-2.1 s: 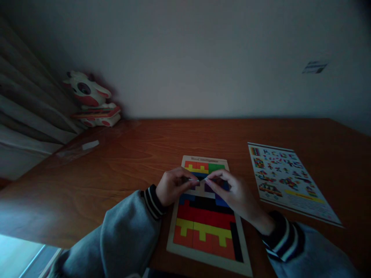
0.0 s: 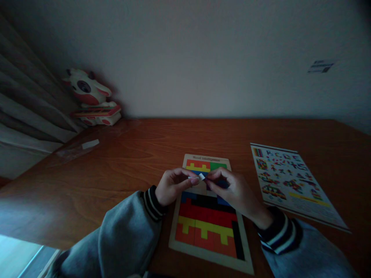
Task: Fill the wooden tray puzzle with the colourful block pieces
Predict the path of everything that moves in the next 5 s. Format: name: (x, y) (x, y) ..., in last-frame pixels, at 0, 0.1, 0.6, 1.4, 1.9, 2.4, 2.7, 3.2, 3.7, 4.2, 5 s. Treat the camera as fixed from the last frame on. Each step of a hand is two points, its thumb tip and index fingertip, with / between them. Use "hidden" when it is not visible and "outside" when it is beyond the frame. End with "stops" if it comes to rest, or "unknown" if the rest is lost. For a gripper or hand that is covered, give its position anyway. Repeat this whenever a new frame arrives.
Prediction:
small white block: (201, 177) (201, 177) (201, 178) (198, 173) (203, 178) (209, 173) (204, 177) (199, 186) hidden hidden (211, 191)
purple block piece: (211, 182) (211, 182) (211, 183) (206, 189) stops
left hand: (199, 182)/(197, 180) (198, 181)/(197, 180) (199, 180)/(198, 179) (196, 176)/(195, 174) (197, 179)/(197, 178) (189, 180)/(196, 175) (192, 183)/(197, 182) (197, 189)/(198, 186) (197, 187)/(196, 185) (198, 193)/(201, 186) (181, 168)/(188, 163)
right hand: (208, 181)/(209, 182) (208, 182)/(209, 182) (204, 184)/(203, 177) (204, 187)/(203, 185) (207, 180)/(204, 178) (210, 176)/(209, 173) (209, 181)/(203, 176) (206, 187)/(202, 186) (203, 189)/(201, 186) (206, 185)/(203, 185) (231, 165)/(225, 162)

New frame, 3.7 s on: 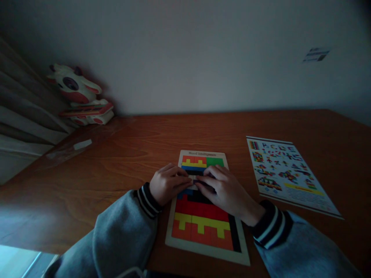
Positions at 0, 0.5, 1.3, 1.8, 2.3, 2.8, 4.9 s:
left hand: (192, 183)/(192, 182) (194, 189)/(197, 182) (176, 165)/(183, 159) (173, 175)/(175, 165) (173, 182)/(174, 170) (171, 185)/(172, 172) (182, 267)/(174, 223)
right hand: (199, 185)/(196, 181) (201, 180)/(199, 181) (226, 159)/(221, 157) (237, 187)/(227, 172) (237, 193)/(229, 179) (238, 195)/(228, 180) unknown

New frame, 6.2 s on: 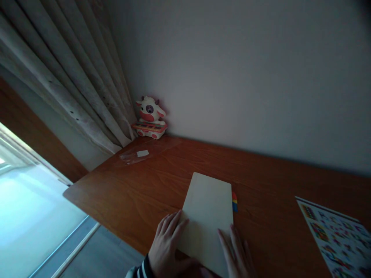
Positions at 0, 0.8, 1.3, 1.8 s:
wooden puzzle tray: (208, 220) (248, 236) (281, 249) (275, 249)
bunch of colourful block pieces: (234, 202) (211, 217) stops
left hand: (195, 266)/(190, 221) (215, 264)/(201, 219) (211, 257)/(199, 217) (213, 262)/(199, 216)

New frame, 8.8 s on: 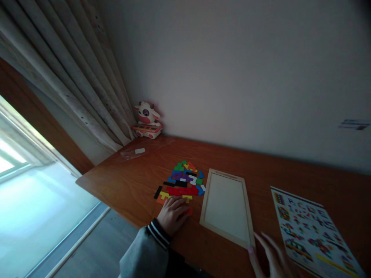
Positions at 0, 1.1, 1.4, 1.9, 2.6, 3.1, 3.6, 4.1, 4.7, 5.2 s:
orange U-shaped block: hidden (172, 204) (172, 204) (174, 206) (202, 221) (229, 236) (241, 253) (240, 255) (250, 247) (253, 242)
orange U-shaped block: (189, 210) (213, 214) (214, 217) (214, 217) (214, 217) (214, 217) (214, 217) (215, 217) (217, 219) (215, 214)
left hand: (189, 213)/(191, 208) (211, 224)/(218, 221) (201, 213)/(207, 210) (178, 206)/(176, 199) (194, 213)/(194, 214) (222, 235)/(231, 230) (225, 239)/(233, 233) (214, 230)/(221, 226) (218, 235)/(224, 230) (220, 239)/(225, 227)
right hand: (251, 250)/(257, 234) (225, 242)/(221, 229) (222, 245)/(219, 226) (224, 245)/(219, 229) (224, 245)/(220, 228) (232, 243)/(229, 241) (239, 239)/(237, 230) (228, 255)/(229, 244) (252, 246)/(245, 245) (258, 248)/(250, 239)

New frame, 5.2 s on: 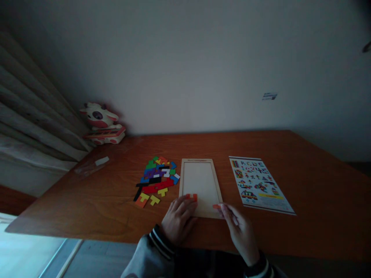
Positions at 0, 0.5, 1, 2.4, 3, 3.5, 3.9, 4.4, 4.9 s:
orange U-shaped block: (141, 203) (141, 203) (141, 203) (141, 203) (144, 203) (146, 204) (151, 204) (151, 207) (148, 207)
orange U-shaped block: (218, 208) (207, 195) (200, 196) (195, 196) (194, 195) hidden hidden hidden hidden
left hand: (195, 218)/(198, 205) (196, 219)/(200, 206) (195, 219)/(199, 207) (194, 218)/(196, 200) (158, 202)/(160, 194) (145, 206)/(143, 197) (148, 207)/(149, 198) (147, 208)/(148, 199) (145, 208)/(144, 200)
right hand: (223, 210)/(218, 206) (212, 202)/(210, 193) (204, 204)/(198, 196) (202, 209)/(194, 199) (200, 214)/(195, 201) (182, 204)/(177, 196) (162, 165)/(157, 161) (162, 164)/(163, 159) (160, 162)/(163, 159)

